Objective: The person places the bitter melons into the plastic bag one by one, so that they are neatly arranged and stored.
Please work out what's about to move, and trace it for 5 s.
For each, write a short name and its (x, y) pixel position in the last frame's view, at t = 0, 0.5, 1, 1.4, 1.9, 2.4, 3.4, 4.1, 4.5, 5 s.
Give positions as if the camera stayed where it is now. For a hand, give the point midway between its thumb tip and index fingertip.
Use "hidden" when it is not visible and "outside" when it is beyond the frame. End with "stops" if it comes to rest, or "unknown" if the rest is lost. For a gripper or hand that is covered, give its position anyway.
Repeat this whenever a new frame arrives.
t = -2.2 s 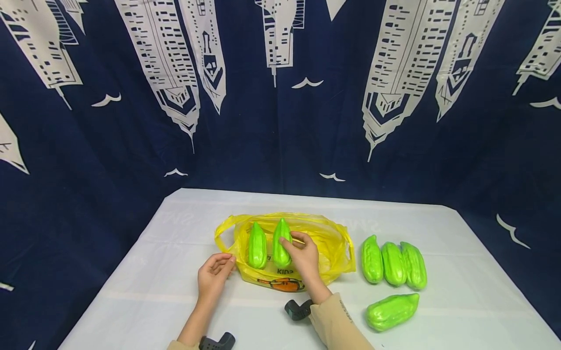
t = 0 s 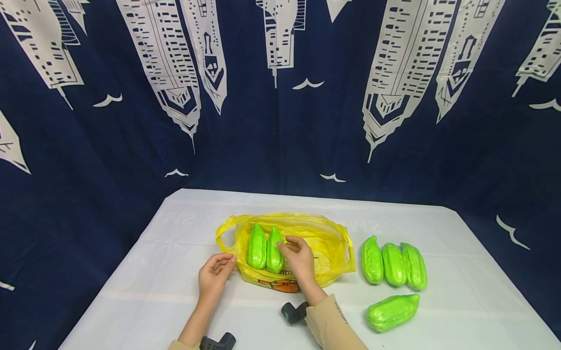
right hand: (288, 239) (293, 235) (300, 229) (314, 224) (334, 221) (355, 218) (403, 223) (430, 234) (440, 240) (445, 246)

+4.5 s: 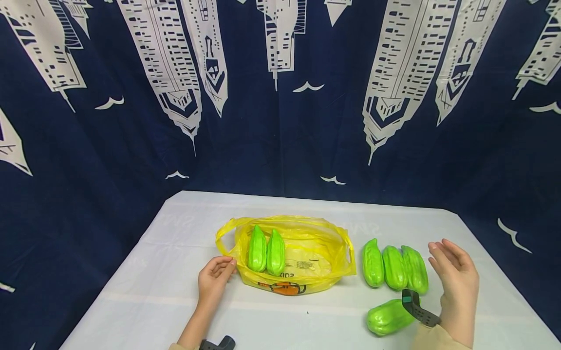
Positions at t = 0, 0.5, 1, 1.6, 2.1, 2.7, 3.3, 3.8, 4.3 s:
green bitter melon: (415, 269) (415, 269) (415, 269) (415, 269) (415, 269) (415, 269) (420, 261) (419, 254) (413, 243)
right hand: (441, 242) (446, 249) (441, 254) (432, 257) (426, 260) (424, 261) (432, 252) (433, 247) (427, 240)

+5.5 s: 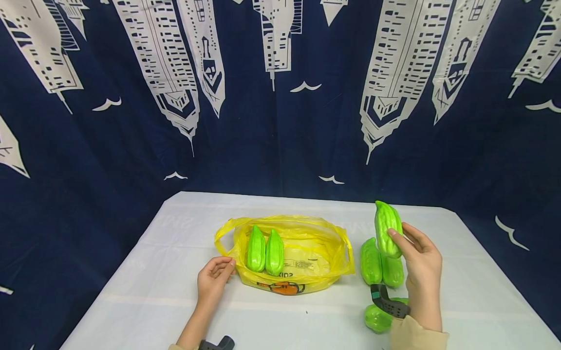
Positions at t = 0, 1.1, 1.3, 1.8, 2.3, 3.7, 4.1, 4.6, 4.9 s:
green bitter melon: (388, 230) (353, 224) (346, 223) (334, 224) (319, 228) (297, 245) (295, 249) (293, 253) (292, 255)
right hand: (403, 226) (369, 224) (361, 222) (348, 221) (331, 225) (307, 240) (305, 244) (303, 248) (302, 249)

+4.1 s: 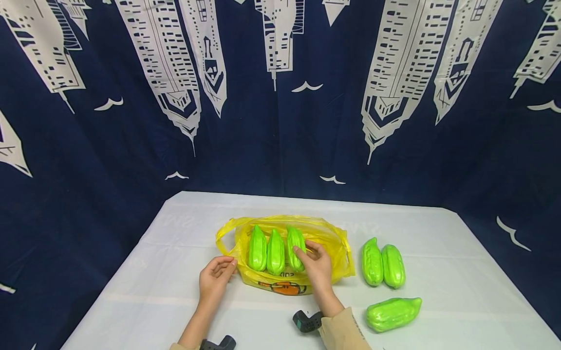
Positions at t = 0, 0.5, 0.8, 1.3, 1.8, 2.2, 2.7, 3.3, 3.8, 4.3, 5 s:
right hand: (306, 244) (304, 247) (303, 249) (304, 249) (309, 242) (316, 235) (329, 228) (355, 221) (374, 223) (390, 225) (411, 233)

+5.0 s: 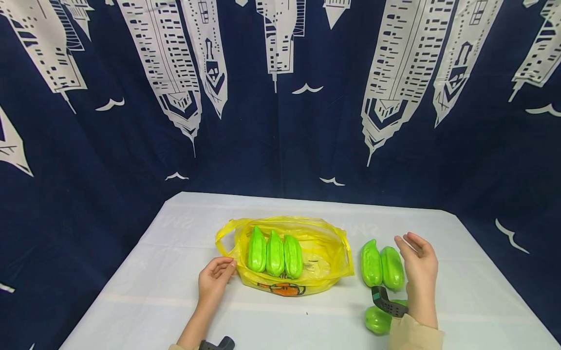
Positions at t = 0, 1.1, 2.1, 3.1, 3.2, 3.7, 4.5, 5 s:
green bitter melon: (392, 268) (392, 268) (392, 268) (393, 268) (393, 268) (394, 265) (395, 249) (390, 241)
right hand: (410, 235) (412, 249) (405, 254) (403, 258) (403, 258) (405, 253) (408, 240) (402, 233)

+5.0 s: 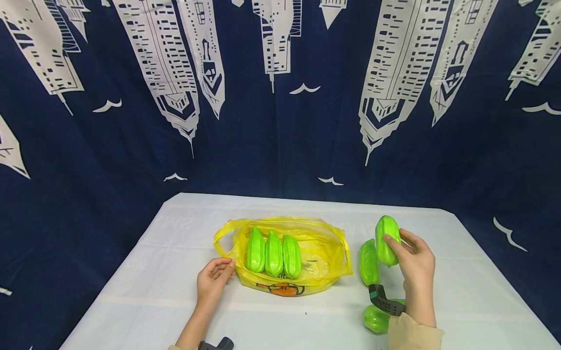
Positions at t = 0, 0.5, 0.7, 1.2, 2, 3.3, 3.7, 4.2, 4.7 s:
green bitter melon: (387, 240) (380, 234) (376, 232) (361, 229) (335, 231) (319, 240) (317, 245) (313, 250) (311, 253)
right hand: (400, 232) (394, 226) (389, 224) (373, 223) (344, 224) (328, 233) (326, 237) (322, 242) (319, 245)

